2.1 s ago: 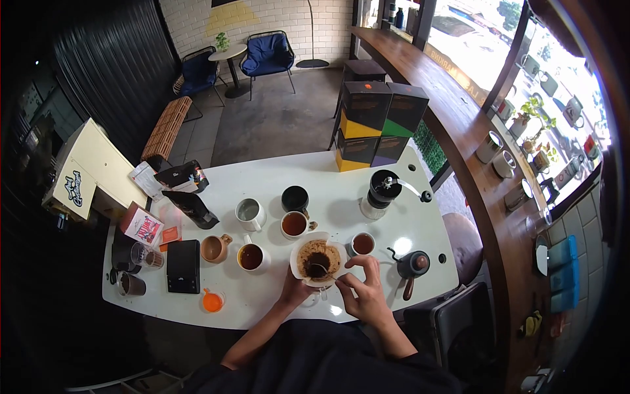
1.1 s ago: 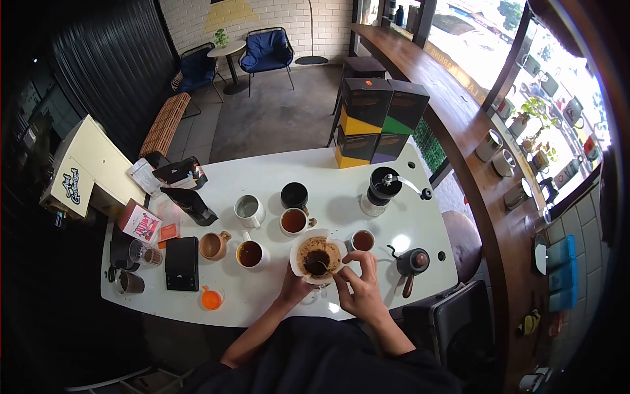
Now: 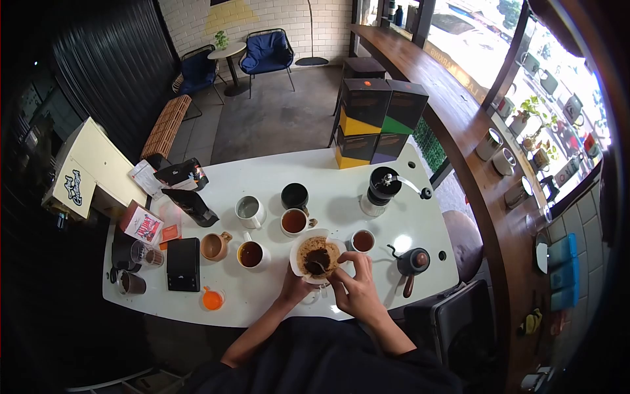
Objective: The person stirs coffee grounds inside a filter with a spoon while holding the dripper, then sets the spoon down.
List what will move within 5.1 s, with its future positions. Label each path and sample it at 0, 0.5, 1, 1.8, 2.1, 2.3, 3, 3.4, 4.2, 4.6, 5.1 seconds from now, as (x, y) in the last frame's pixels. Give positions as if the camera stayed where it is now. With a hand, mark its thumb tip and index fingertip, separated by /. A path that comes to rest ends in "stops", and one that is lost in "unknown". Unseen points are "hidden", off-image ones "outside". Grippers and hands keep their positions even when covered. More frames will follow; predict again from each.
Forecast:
small metal spoon: (323, 269) (327, 262) (329, 265) (327, 269) (336, 261) (328, 263) (327, 261) (325, 257) (327, 260) (328, 262) (322, 262)
right hand: (332, 280)/(334, 275) (335, 272)/(335, 266) (337, 273)/(337, 268) (336, 278)/(335, 271) (343, 270)/(345, 263) (335, 275)/(335, 272) (334, 268)/(337, 262) (328, 268)/(330, 261) (330, 268)/(331, 261) (333, 269)/(332, 262) (326, 270)/(324, 263)

